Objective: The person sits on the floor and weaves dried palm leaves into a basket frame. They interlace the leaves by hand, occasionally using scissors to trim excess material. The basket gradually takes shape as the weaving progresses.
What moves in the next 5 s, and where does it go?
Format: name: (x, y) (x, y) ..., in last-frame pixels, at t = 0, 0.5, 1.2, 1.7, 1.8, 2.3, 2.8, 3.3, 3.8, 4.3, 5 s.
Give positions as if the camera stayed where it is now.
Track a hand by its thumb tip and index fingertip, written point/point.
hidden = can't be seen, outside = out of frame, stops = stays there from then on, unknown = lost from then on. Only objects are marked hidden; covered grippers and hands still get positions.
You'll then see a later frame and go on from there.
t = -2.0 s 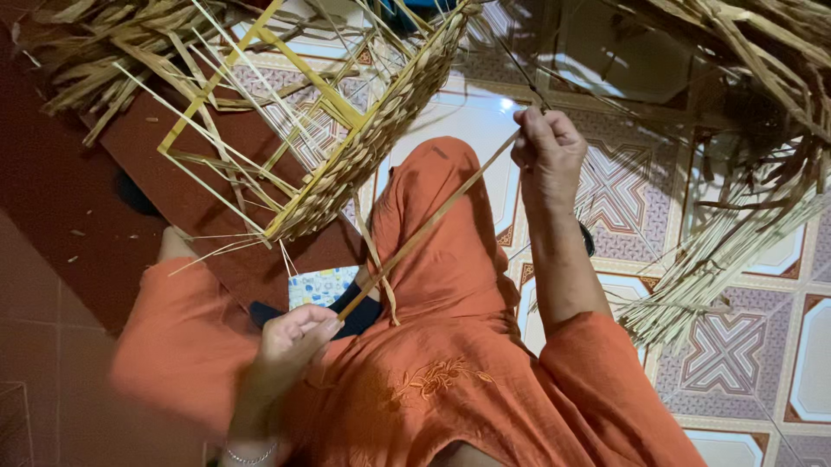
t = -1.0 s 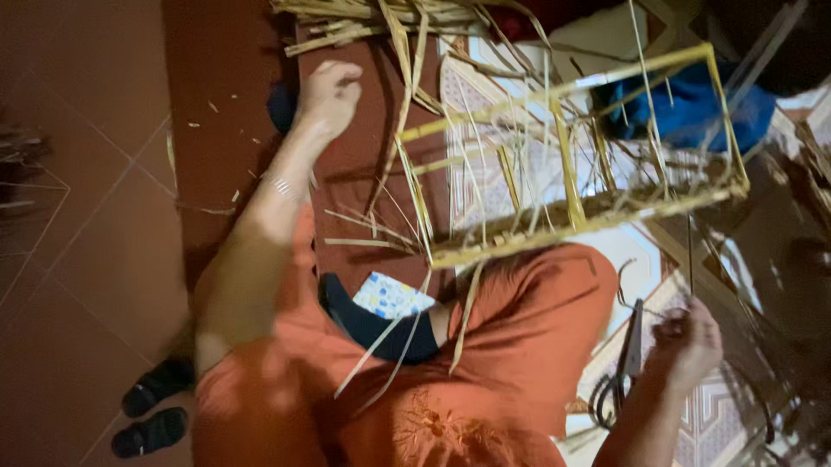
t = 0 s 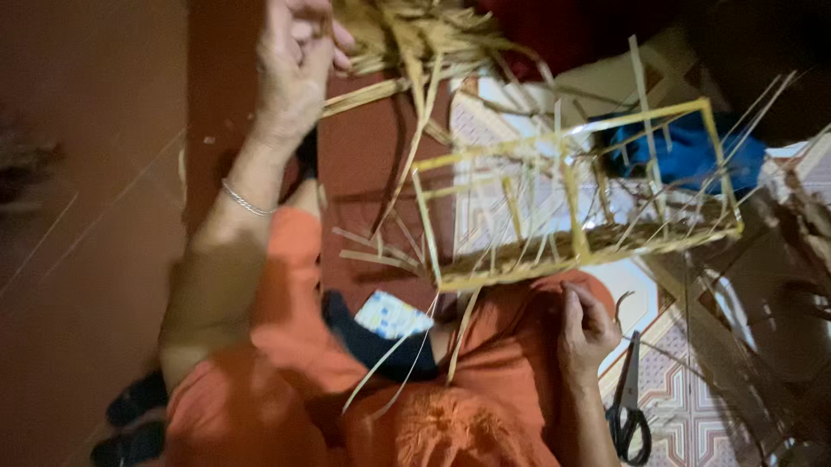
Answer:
large bundle of dried leaves: (805, 246) (805, 246) (805, 246) (805, 246) (805, 246) (805, 246) (815, 341) (804, 336) outside stops
dried leaf strip: (383, 32) (389, 118) (661, 291) (604, 347) (699, 434) outside outside hidden hidden hidden hidden
left hand: (327, 40)/(325, 3) (382, 164)/(394, 143) (442, 275)/(447, 264) (436, 289)/(438, 277) (430, 283)/(439, 263) (449, 287)/(457, 276) (437, 292)/(445, 285) (444, 297)/(453, 290) (445, 303)/(455, 297) (460, 316)/(470, 310) (513, 258)/(523, 245)
right hand: (573, 295)/(570, 285) (455, 303)/(470, 264) (689, 304)/(683, 283) (596, 343)/(606, 334) (645, 362)/(647, 352) (691, 341)/(684, 338) (735, 293)/(805, 278) (726, 294)/(717, 298) (743, 283)/(794, 263) outside (600, 312)/(620, 313)

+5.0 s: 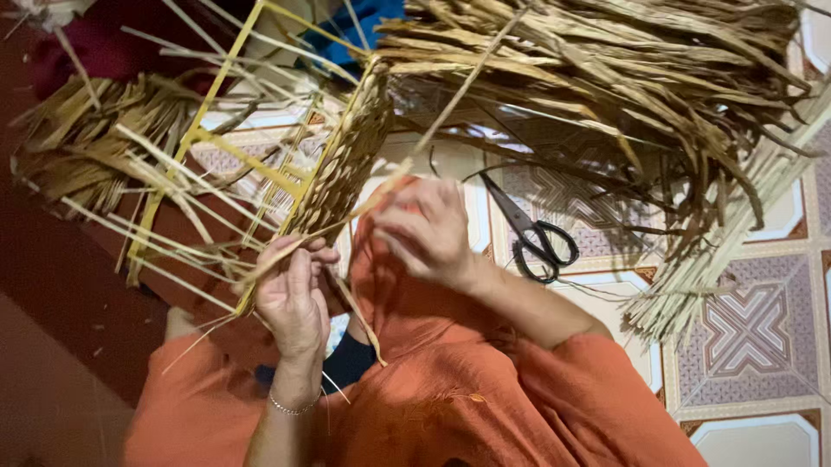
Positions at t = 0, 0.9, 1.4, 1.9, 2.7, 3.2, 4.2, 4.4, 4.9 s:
black scissors: (530, 231) (530, 231) (530, 231) (530, 231) (530, 231) (525, 228) (485, 271) (467, 277) (506, 216)
dried leaf strip: (409, 162) (392, 178) (383, 188) (388, 204) (385, 240) (372, 225) (380, 219) (391, 229) (383, 251)
left hand: (302, 250)/(302, 232) (366, 297)/(376, 294) (345, 343)/(360, 343) (334, 366)/(348, 365) (392, 246)/(387, 232) (362, 237)/(372, 232) (373, 232)/(380, 233) (382, 245)/(389, 245) (378, 260)/(377, 258)
right hand: (373, 227)/(379, 216) (389, 195)/(383, 196) (402, 129)/(395, 128) (427, 82)/(424, 80) (398, 228)/(402, 225) (535, 249)/(542, 230) (525, 303)/(488, 259) (497, 313)/(463, 255) (511, 236)/(502, 222)

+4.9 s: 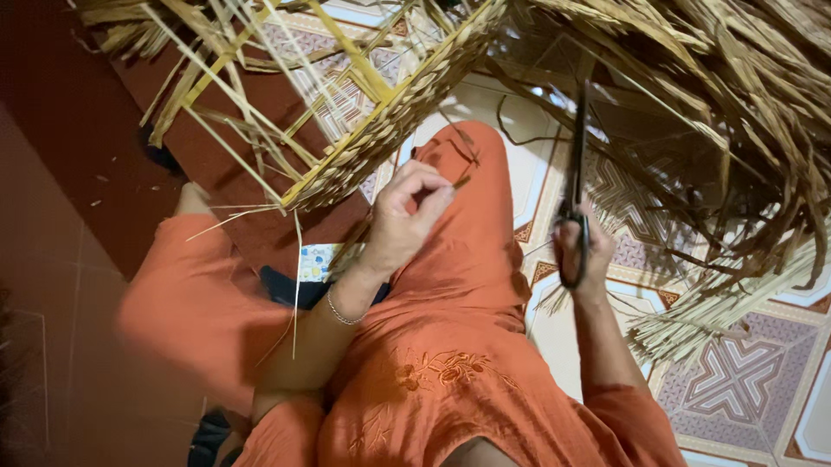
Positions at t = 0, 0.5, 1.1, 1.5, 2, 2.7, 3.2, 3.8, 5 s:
partly woven basket frame: (353, 73) (353, 73) (383, 52) (403, 45) (407, 48) (409, 46) (403, 52) (401, 47) (393, 48)
dried leaf strip: (457, 184) (394, 207) (368, 207) (360, 219) (357, 223) (359, 222) (352, 225) (353, 216) (366, 197)
left hand: (449, 191)/(448, 188) (407, 208)/(401, 195) (316, 176)/(310, 168) (326, 167)/(315, 162) (328, 174)/(326, 159) (327, 159)/(326, 152) (309, 163)/(298, 147) (315, 181)/(310, 176) (319, 176)/(319, 165)
right hand: (569, 223)/(560, 207) (563, 193)/(579, 181) (373, 173)/(369, 171) (366, 165)/(371, 169) (353, 162)/(362, 171) (356, 166)/(363, 171) (341, 178)/(322, 159) (351, 166)/(352, 148) (399, 209)/(382, 193)

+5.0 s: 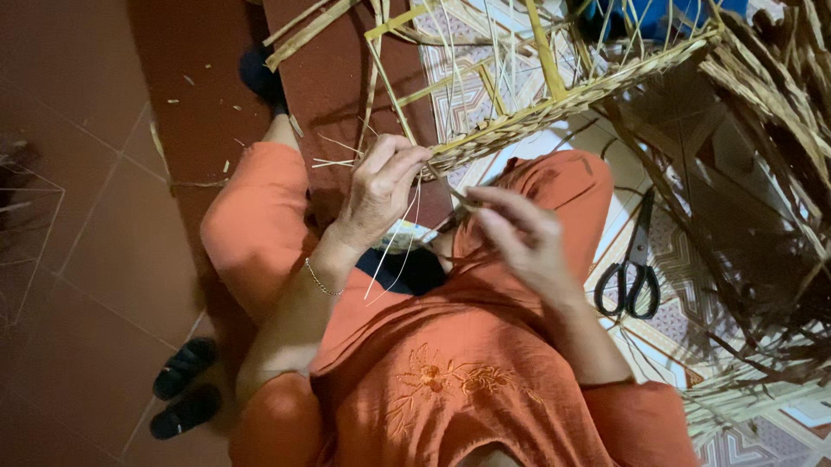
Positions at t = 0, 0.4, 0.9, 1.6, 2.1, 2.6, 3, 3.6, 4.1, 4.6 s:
dried leaf strip: (457, 197) (547, 186) (513, 212) (430, 231) (338, 191) (350, 189) (360, 181) (439, 206) (440, 179) (510, 229)
left hand: (417, 164)/(424, 153) (416, 163)/(428, 149) (419, 163)/(419, 139) (415, 157)/(422, 132) (422, 146)/(422, 131) (431, 144)/(429, 138) (429, 140)/(436, 127) (433, 140)/(430, 137) (426, 154)/(407, 105) (416, 149)/(414, 142)
right hand: (484, 219)/(473, 198) (656, 248)/(653, 238) (539, 246)/(527, 257) (434, 170)/(440, 159) (439, 163)/(455, 158) (437, 159)/(448, 156) (435, 159)/(448, 154) (439, 156)/(448, 150) (452, 196)/(461, 198) (580, 312)/(585, 307)

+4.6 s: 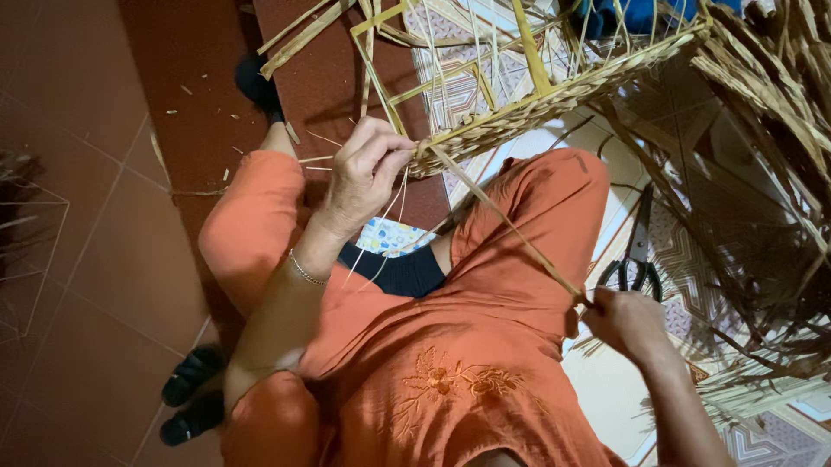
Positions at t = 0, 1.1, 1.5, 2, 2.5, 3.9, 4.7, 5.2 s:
dried leaf strip: (509, 227) (486, 198) (549, 177) (488, 205) (421, 161) (370, 200) (476, 198) (522, 205)
left hand: (408, 152)/(405, 145) (409, 157)/(409, 151) (408, 158)/(408, 131) (408, 164)/(400, 151) (398, 129)/(406, 123) (417, 145)/(420, 126) (405, 151)/(400, 114) (409, 150)/(412, 140)
right hand: (582, 309)/(587, 304) (471, 190)/(472, 193) (654, 215)/(651, 191) (509, 247)/(501, 259) (451, 172)/(445, 162) (435, 162)/(441, 156) (532, 247)/(539, 239) (630, 266)/(641, 235)

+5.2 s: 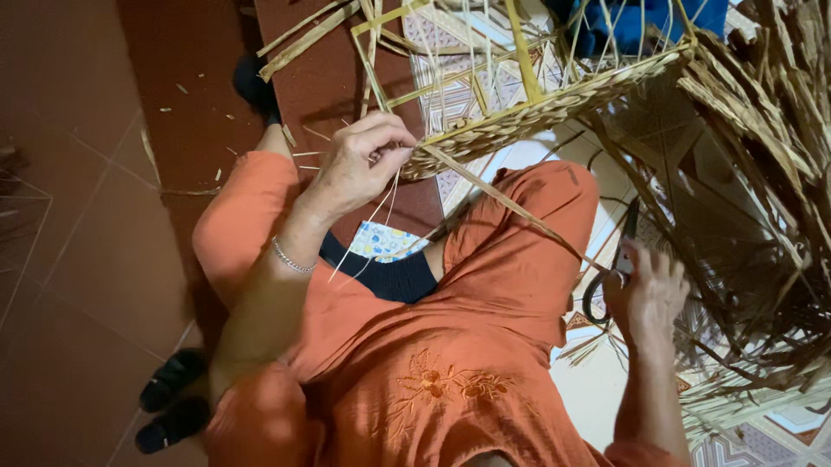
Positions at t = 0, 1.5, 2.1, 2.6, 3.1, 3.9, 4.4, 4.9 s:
dried leaf strip: (517, 210) (443, 174) (475, 172) (466, 180) (451, 108) (472, 69) (456, 82) (450, 98)
left hand: (408, 153)/(411, 143) (410, 119)/(410, 100) (413, 120)/(428, 90) (429, 125)/(435, 120) (434, 135)/(432, 116) (427, 143)/(424, 126) (424, 143)/(433, 116) (414, 156)/(413, 142)
right hand: (618, 275)/(629, 245) (484, 227)/(490, 239) (500, 200)/(509, 221) (485, 164)/(461, 182) (450, 180)/(443, 157) (447, 174)/(445, 151) (442, 163)/(444, 152) (445, 199)/(453, 186)

